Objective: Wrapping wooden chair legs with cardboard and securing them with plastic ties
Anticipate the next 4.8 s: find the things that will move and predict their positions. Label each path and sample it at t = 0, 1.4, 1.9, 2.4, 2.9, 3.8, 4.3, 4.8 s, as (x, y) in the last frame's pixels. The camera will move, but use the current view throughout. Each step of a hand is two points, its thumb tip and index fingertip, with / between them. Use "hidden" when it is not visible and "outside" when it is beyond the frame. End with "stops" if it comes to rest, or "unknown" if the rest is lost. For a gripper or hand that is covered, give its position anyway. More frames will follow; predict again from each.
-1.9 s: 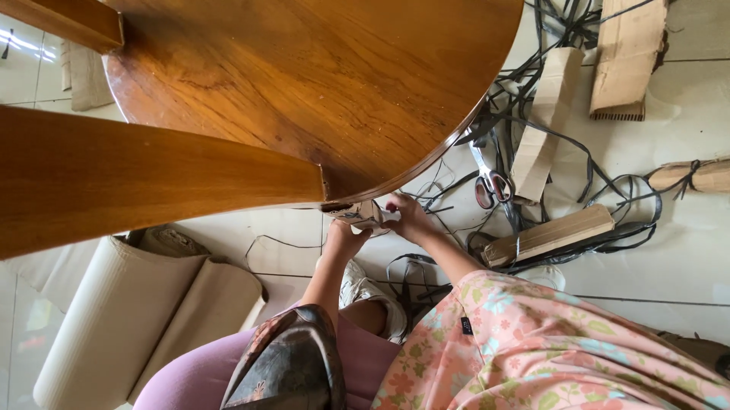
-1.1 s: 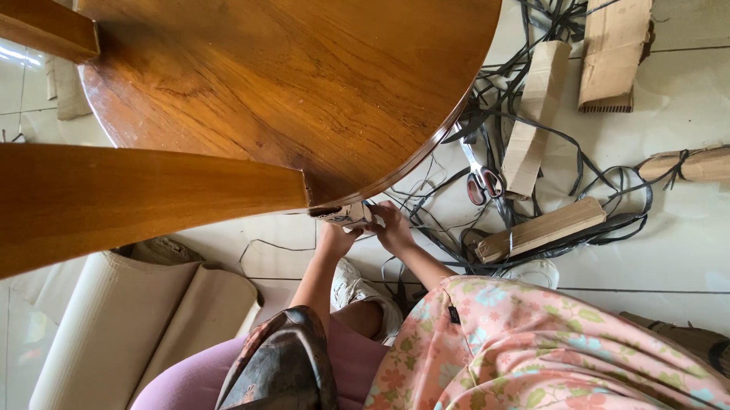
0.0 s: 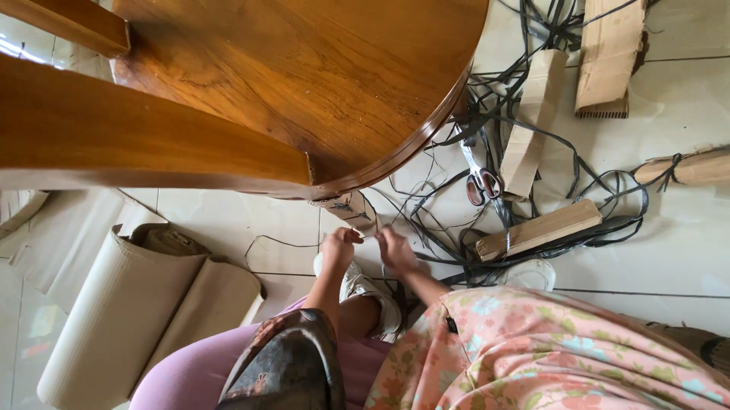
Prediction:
short black plastic tie: (367, 225) (369, 234) (373, 231) (380, 234) (378, 226) stops
left hand: (353, 235)/(357, 236) (368, 240)/(366, 237) (369, 242)/(371, 235) (368, 245)/(374, 246) (355, 226)/(363, 224) (379, 230)/(379, 235) (380, 224)/(377, 227) (376, 223)/(377, 225)
right hand: (373, 237)/(377, 238) (369, 232)/(370, 227) (374, 229)/(384, 229) (382, 226)/(385, 228) (395, 235)/(394, 242) (390, 217)/(391, 223) (392, 216)/(392, 225) (389, 244)/(394, 248)

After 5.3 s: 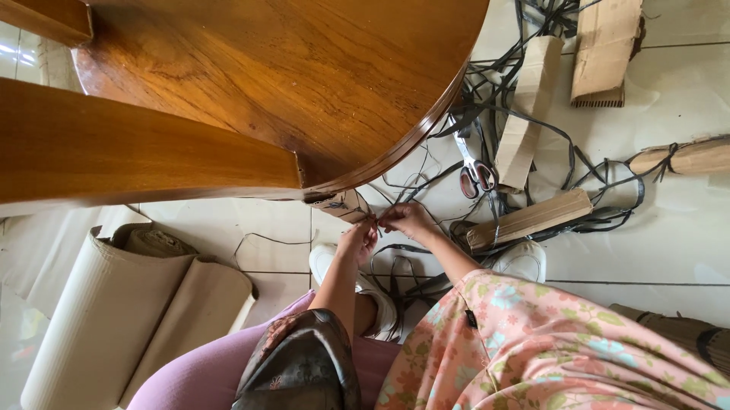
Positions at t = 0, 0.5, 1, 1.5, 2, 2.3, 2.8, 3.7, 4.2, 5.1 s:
long black plastic strip: hidden hidden hidden hidden hidden hidden hidden hidden (408, 214) (394, 232)
left hand: (370, 220)/(367, 224) (371, 220)/(367, 224) (373, 224)/(368, 225) (368, 223)/(364, 223) (367, 223)/(366, 223) (372, 227)/(367, 223) (372, 222)/(368, 222) (361, 220)/(367, 229) (385, 255)/(387, 253) (385, 244)/(390, 238)
right hand: (381, 224)/(381, 218) (378, 216)/(377, 214) (370, 221)/(369, 215) (368, 218)/(370, 214) (368, 223)/(372, 217) (368, 222)/(373, 224) (371, 220)/(376, 216) (388, 204)/(384, 205) (410, 206)/(409, 207) (402, 231)/(401, 233)

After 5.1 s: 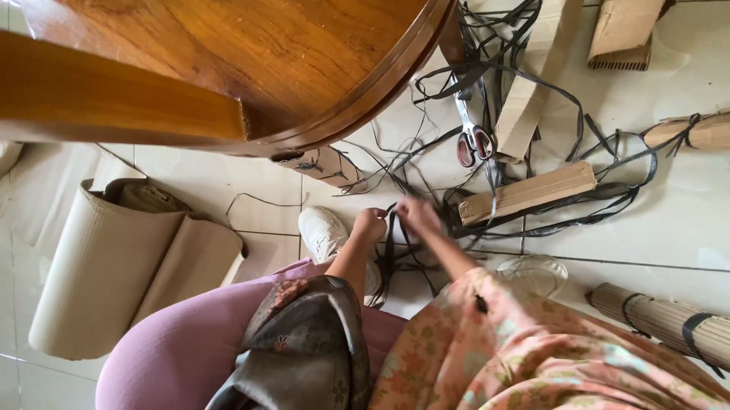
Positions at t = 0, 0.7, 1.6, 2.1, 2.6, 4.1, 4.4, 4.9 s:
long black plastic strip: (391, 210) (397, 179) (417, 168) (429, 173) (430, 164) (477, 103) (472, 172) (417, 252)
red-handled scissors: (470, 134) (470, 134) (478, 171) (481, 177) (482, 160) (671, 244) (572, 197) (478, 202)
left hand: (382, 222)/(387, 216) (370, 205)/(376, 206) (387, 231)/(398, 225) (390, 215)/(408, 205) (395, 209)/(408, 203) (455, 137)/(510, 134) (455, 209)/(474, 219) (385, 271)/(401, 276)
right hand: (399, 209)/(398, 210) (428, 175)/(427, 174) (460, 185)/(478, 188) (463, 203)/(464, 183) (468, 183)/(480, 178) (603, 194)/(628, 203) (559, 209)/(556, 210) (483, 204)/(494, 208)

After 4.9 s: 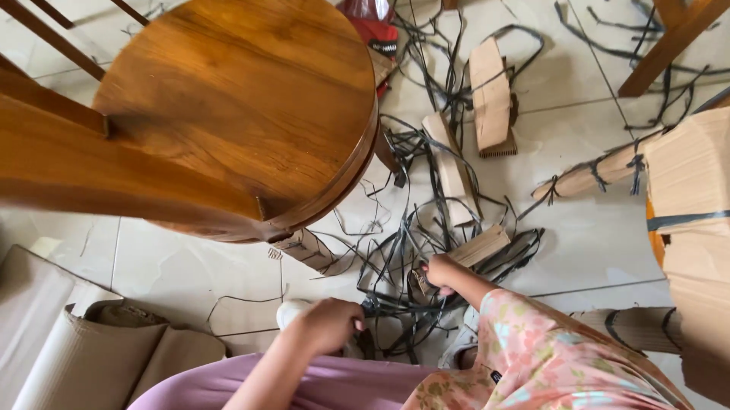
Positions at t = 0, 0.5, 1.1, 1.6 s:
round wooden chair: (234, 120) (262, 126) (251, 148) (249, 149)
red-handled scissors: (420, 271) (406, 287) stops
left hand: (344, 327)/(357, 331) (305, 273)/(268, 268) (271, 249)/(270, 237) (255, 252)/(244, 243)
right hand: (427, 274)/(436, 276) (378, 187)/(368, 183) (387, 160)/(362, 165) (374, 191)/(366, 209)

